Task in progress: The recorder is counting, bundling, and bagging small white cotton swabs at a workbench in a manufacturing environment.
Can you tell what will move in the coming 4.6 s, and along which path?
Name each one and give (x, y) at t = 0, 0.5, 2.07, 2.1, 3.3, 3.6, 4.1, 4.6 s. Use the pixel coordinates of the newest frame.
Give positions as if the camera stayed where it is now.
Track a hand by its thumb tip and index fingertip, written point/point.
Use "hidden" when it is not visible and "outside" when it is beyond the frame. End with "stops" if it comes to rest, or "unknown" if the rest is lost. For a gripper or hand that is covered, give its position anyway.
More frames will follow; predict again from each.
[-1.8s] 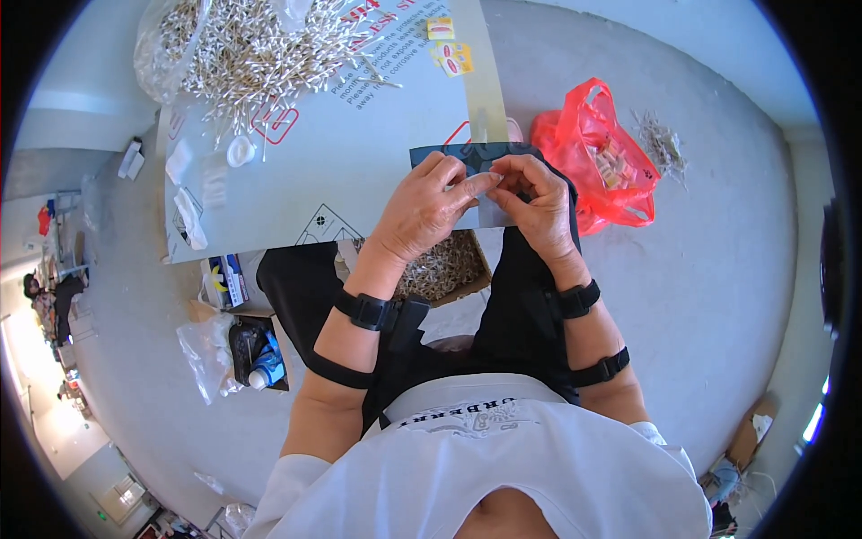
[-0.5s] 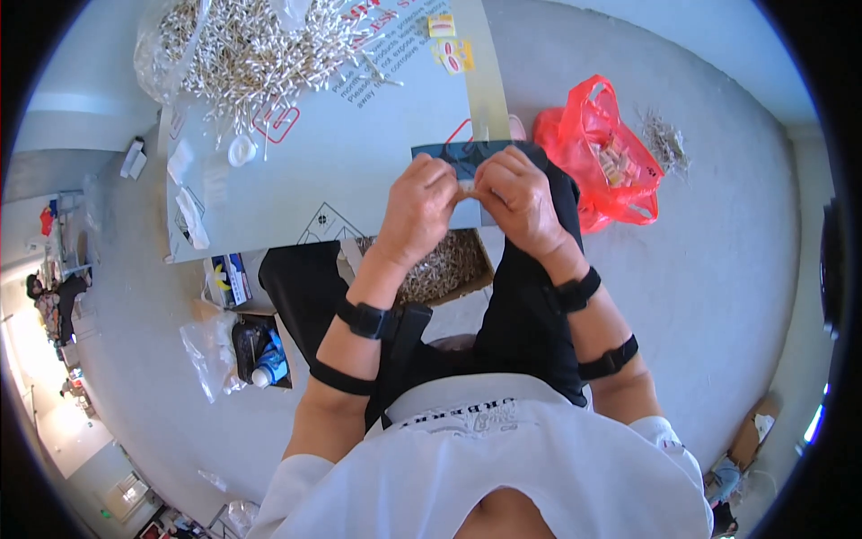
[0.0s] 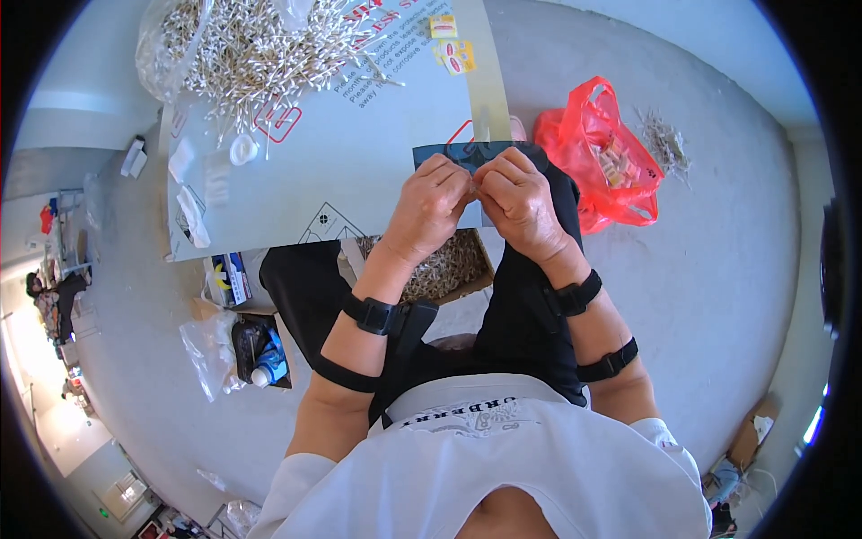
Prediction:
left hand: (468, 194)/(465, 189) (460, 190)/(452, 191) (444, 186)/(442, 180) (444, 186)/(441, 181) (464, 186)/(468, 183) (443, 184)/(445, 184) (434, 184)/(437, 171) (467, 193)/(462, 187)

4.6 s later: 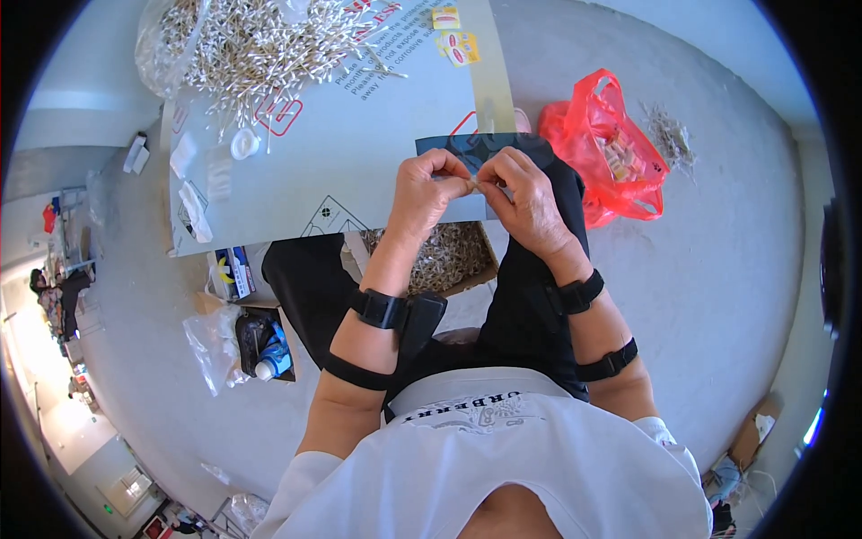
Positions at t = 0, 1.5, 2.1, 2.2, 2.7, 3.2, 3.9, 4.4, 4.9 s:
small clear packet of cotton swabs: (466, 185) (467, 185) (468, 182) (468, 183) (451, 195) (469, 226) (470, 254) (472, 248) (453, 224)
left hand: (470, 186)/(465, 180) (469, 197)/(465, 175) (458, 185)/(458, 176) (453, 178)/(453, 178) (428, 159)/(453, 169) (495, 252)/(478, 205) (503, 281)/(492, 240) (484, 276)/(478, 238) (469, 248)/(469, 218)
right hand: (486, 185)/(490, 180) (480, 181)/(485, 177) (478, 182)/(482, 177) (480, 179)/(484, 176) (476, 226)/(479, 218) (473, 241)/(478, 208) (468, 255)/(460, 224) (470, 253)/(464, 220) (452, 221)/(446, 193)

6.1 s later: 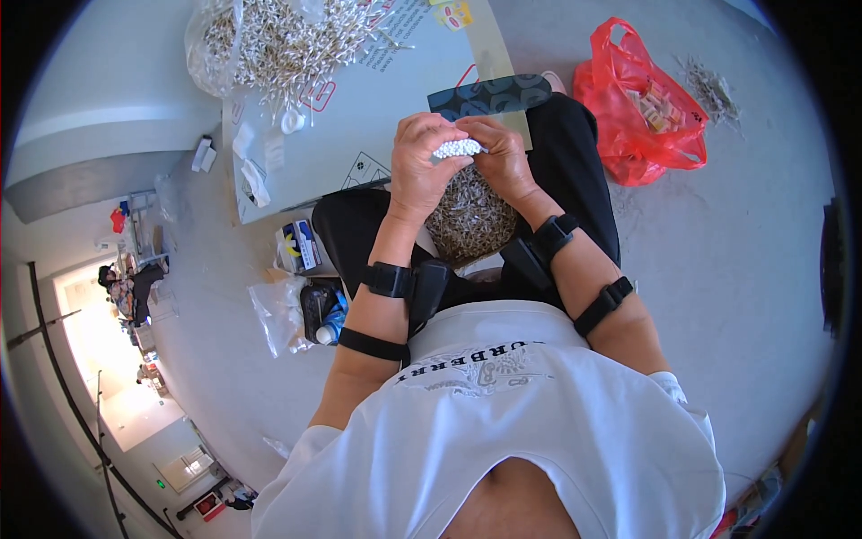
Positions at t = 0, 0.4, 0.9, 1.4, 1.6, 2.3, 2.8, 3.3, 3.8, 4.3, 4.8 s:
small clear packet of cotton swabs: (458, 148) (457, 149) (456, 148) (456, 138) (458, 139) (461, 135) (457, 128) (456, 129) (461, 135) stops
left hand: (466, 159)/(464, 138) (469, 159)/(463, 140) (470, 158)/(465, 137) (465, 132)/(468, 126) (469, 134)/(468, 125) (435, 114)/(463, 121) (456, 134)/(455, 114) (456, 138)/(451, 120) (463, 147)/(456, 120) stops

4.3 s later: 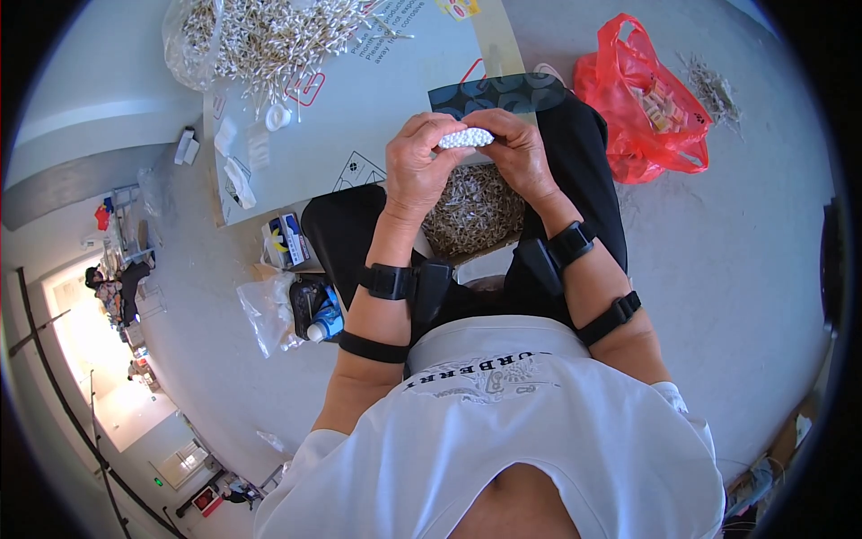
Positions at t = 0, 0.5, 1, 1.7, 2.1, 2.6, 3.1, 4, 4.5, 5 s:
right hand: (472, 139)/(466, 124) (471, 140)/(463, 127) (475, 137)/(468, 120) (479, 133)/(474, 113) (479, 137)/(472, 118) (485, 128)/(480, 111) (491, 126)/(484, 108) (481, 133)/(476, 117) (472, 136)/(465, 119) (492, 124)/(488, 104)

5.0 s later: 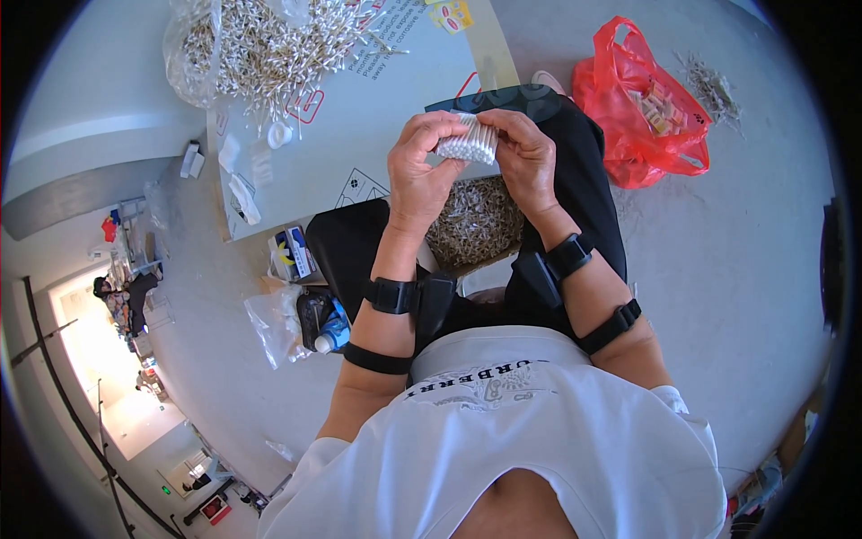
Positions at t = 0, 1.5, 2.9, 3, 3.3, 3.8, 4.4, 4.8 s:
small clear packet of cotton swabs: (467, 140) (467, 143) (477, 143) (479, 143) (478, 140) (482, 134) (490, 131) (481, 140)
left hand: (468, 155)/(462, 126) (476, 156)/(465, 134) (482, 146)/(478, 135) (483, 143)/(480, 136) (478, 137)/(481, 129) (483, 143)/(480, 130) (458, 125)/(469, 116) (492, 156)/(474, 112)
right hand: (488, 138)/(483, 118) (476, 155)/(476, 135) (483, 143)/(482, 135) (486, 139)/(487, 137) (495, 132)/(490, 131) (499, 128)/(494, 121) (513, 115)/(512, 122) (500, 130)/(493, 136)

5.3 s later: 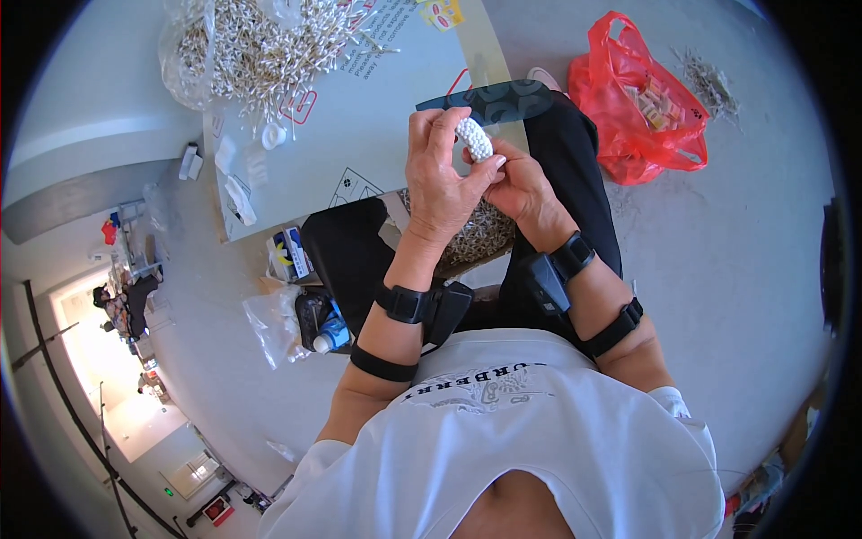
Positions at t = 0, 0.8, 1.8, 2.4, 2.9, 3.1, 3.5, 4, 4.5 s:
left hand: (496, 159)/(468, 109) (484, 141)/(469, 126) (522, 155)/(489, 116) (503, 148)/(478, 110) (484, 139)/(463, 113) (486, 142)/(462, 108) (483, 139)/(454, 104) (486, 137)/(460, 109) (507, 154)/(492, 127)
right hand: (482, 133)/(468, 138) (482, 139)/(464, 124) (479, 154)/(459, 135) (480, 152)/(464, 130) (471, 153)/(459, 131) (473, 150)/(462, 128) (468, 147)/(459, 129) (463, 153)/(453, 136) (475, 148)/(463, 129)

